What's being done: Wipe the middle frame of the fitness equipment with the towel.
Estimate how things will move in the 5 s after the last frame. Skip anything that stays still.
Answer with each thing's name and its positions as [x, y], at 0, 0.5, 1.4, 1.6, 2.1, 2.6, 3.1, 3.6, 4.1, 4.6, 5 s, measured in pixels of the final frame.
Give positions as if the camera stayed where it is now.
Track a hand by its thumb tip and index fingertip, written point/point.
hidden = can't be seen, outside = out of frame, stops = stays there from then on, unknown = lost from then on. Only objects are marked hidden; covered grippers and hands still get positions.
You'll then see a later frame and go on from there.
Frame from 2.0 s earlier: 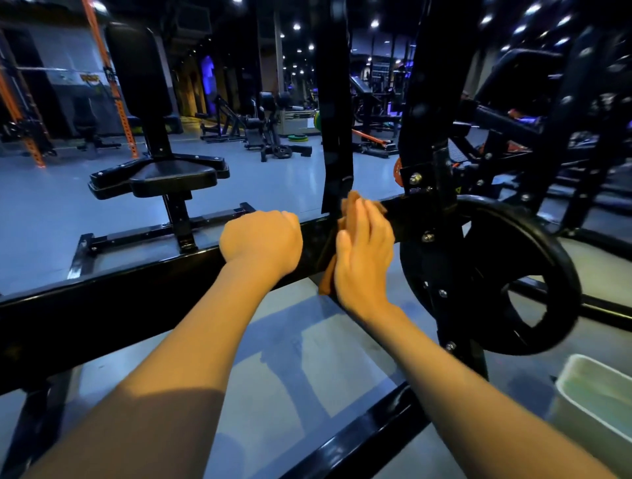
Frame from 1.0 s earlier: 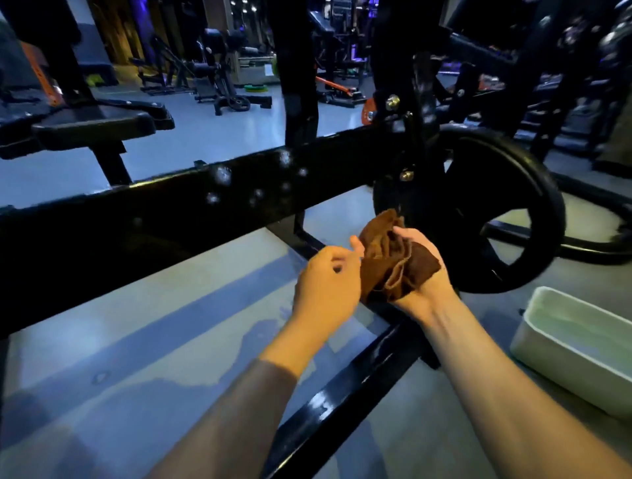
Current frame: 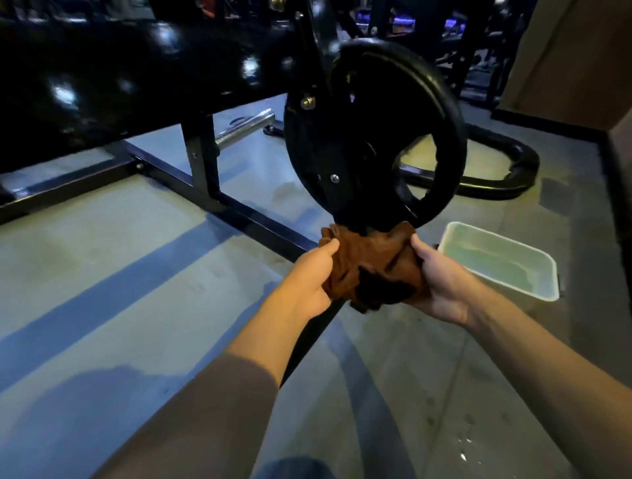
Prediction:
brown towel: [371, 267] [410, 276] [432, 250] [419, 248] [376, 247] [382, 249] [381, 245] [383, 240] [391, 236] [369, 264] [358, 268]
left hand: [338, 240]/[350, 244] [399, 248]/[399, 246] [389, 260]/[375, 256] [396, 232]/[401, 222] [375, 199]/[388, 205] [365, 226]/[360, 215] [350, 203]/[366, 192] [372, 210]/[369, 214] [367, 184]/[370, 202] [344, 234]/[354, 222] [373, 260]/[368, 249]
right hand: [415, 234]/[378, 247] [438, 264]/[450, 241] [449, 202]/[424, 217] [431, 193]/[410, 205] [430, 219]/[412, 234] [431, 203]/[434, 190] [424, 215]/[425, 205] [416, 218]/[420, 216] [430, 190]/[422, 199] [394, 248]/[395, 225] [380, 266]/[375, 240]

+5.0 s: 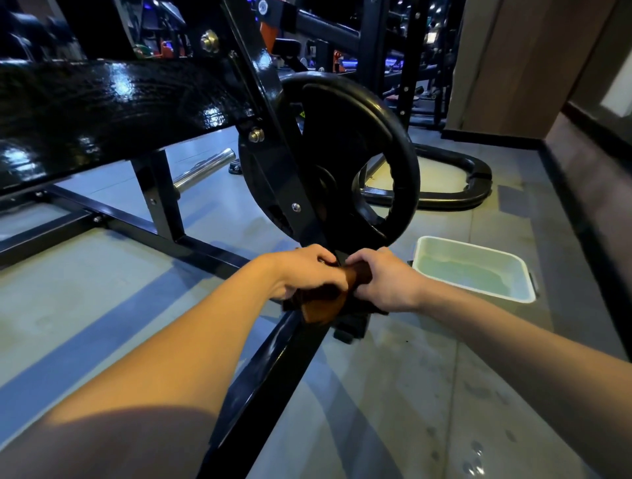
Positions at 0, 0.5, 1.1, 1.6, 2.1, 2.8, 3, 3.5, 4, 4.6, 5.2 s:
brown towel: [331, 296] [348, 275] [334, 279] [358, 285] [322, 276] [307, 278] [303, 278] [301, 280] [301, 280] [286, 298] [289, 297]
left hand: [344, 287]/[339, 275] [334, 272]/[337, 271] [347, 267]/[351, 278] [331, 257]/[330, 276] [301, 347]/[274, 359] [306, 337]/[274, 352] [305, 337]/[274, 352] [305, 337]/[276, 347] [304, 337]/[277, 347] [285, 388]/[227, 390] [229, 451]/outside
right hand: [353, 291]/[346, 265] [365, 254]/[363, 256] [365, 257]/[359, 235] [370, 241]/[353, 249] [326, 280]/[322, 263] [329, 287]/[305, 261] [311, 284]/[305, 269] [321, 286]/[303, 264] [323, 290]/[305, 272] [296, 303]/[288, 294] [298, 302]/[292, 287]

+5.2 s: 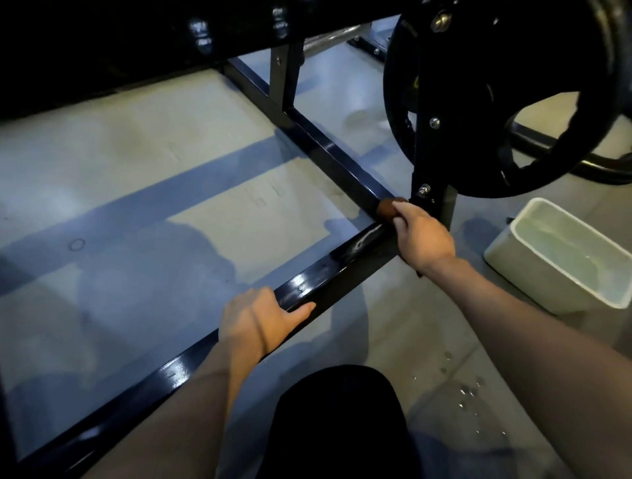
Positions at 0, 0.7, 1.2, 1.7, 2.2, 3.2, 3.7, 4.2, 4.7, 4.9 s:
brown towel: [388, 209] [370, 221] [380, 216] [383, 217] [299, 275] [308, 263] [330, 251] [347, 242] [339, 249] [319, 256]
left hand: [314, 301]/[273, 310] [311, 301]/[272, 312] [312, 301]/[272, 308] [313, 302]/[274, 308] [310, 301]/[276, 311] [292, 316]/[244, 327] [289, 316]/[244, 319] stops
right hand: [396, 218]/[393, 202] [373, 230]/[372, 217] [387, 222]/[384, 208] [394, 224]/[384, 207] [310, 285]/[296, 265] [314, 275]/[309, 265] [335, 262]/[331, 244] [361, 256]/[347, 239] [349, 263]/[337, 243] [323, 271]/[316, 256]

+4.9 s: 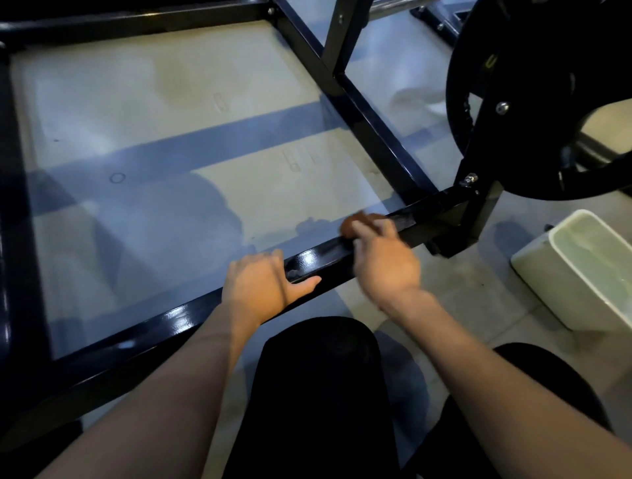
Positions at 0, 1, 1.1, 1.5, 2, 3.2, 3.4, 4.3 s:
brown towel: [355, 225] [395, 214] [432, 197] [404, 214] [402, 251] [406, 236] [371, 220] [327, 239]
left hand: [316, 277]/[276, 270] [320, 274]/[276, 274] [319, 277]/[275, 277] [323, 281]/[279, 280] [319, 284]/[276, 283] [343, 265]/[301, 235] [321, 288]/[276, 280] [316, 283]/[275, 276]
right hand: [357, 240]/[351, 225] [409, 229]/[394, 206] [449, 210]/[435, 189] [418, 228]/[404, 207] [403, 223]/[390, 217] [416, 222]/[394, 225] [384, 226]/[393, 206] [340, 254]/[335, 227]

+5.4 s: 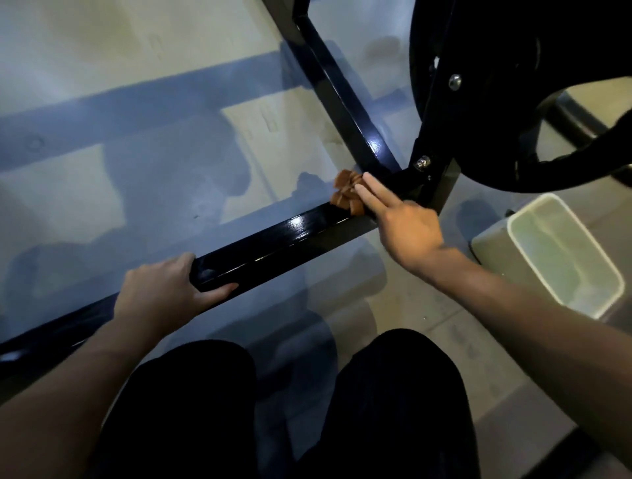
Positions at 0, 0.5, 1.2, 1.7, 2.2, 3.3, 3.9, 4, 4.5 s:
brown towel: [348, 194] [298, 217] [261, 232] [81, 311] [171, 266] [203, 261] [209, 255] [231, 245] [87, 310]
left hand: [238, 292]/[185, 285] [238, 286]/[198, 277] [182, 306]/[152, 257] [57, 365]/[18, 349] [58, 372]/outside [56, 369]/outside [51, 371]/[3, 360] [49, 370]/outside [41, 379]/outside
right hand: [387, 217]/[360, 180] [329, 245]/[304, 214] [272, 238]/[253, 218] [86, 323]/[99, 297] [172, 284]/[183, 264] [212, 275]/[217, 250] [216, 266]/[225, 239] [234, 255]/[249, 234] [99, 319]/[102, 291]

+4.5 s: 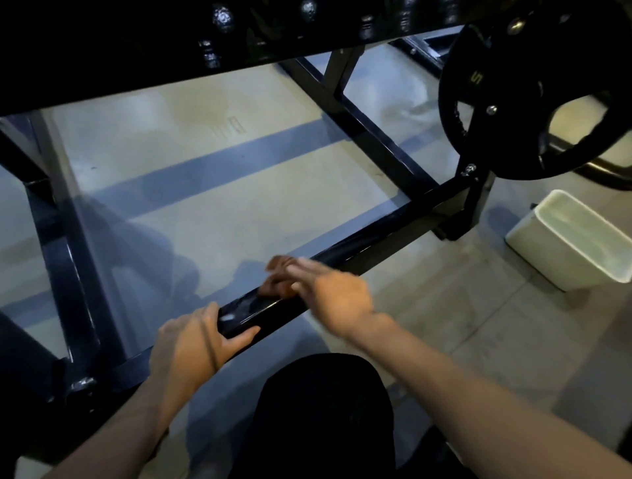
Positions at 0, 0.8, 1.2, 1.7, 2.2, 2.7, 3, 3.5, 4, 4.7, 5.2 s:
brown towel: [280, 278] [354, 243] [362, 222] [287, 263] [252, 281] [265, 261] [217, 306] [194, 322] [107, 367] [136, 358] [110, 370]
left hand: [257, 331]/[213, 333] [256, 331]/[214, 333] [255, 330]/[211, 333] [256, 330]/[212, 330] [256, 326]/[215, 319] [176, 374]/[140, 338] [123, 436]/[95, 453] [110, 427]/[86, 428] [110, 422]/[92, 425] [106, 429]/[71, 431] [111, 425]/[81, 428]
right hand: [294, 281]/[285, 265] [362, 234]/[349, 239] [375, 227]/[361, 219] [308, 267]/[290, 253] [272, 277]/[257, 269] [270, 280]/[277, 258] [214, 321]/[220, 308] [207, 333]/[199, 321] [109, 402]/[107, 382] [157, 379]/[151, 356] [114, 414]/[112, 379]

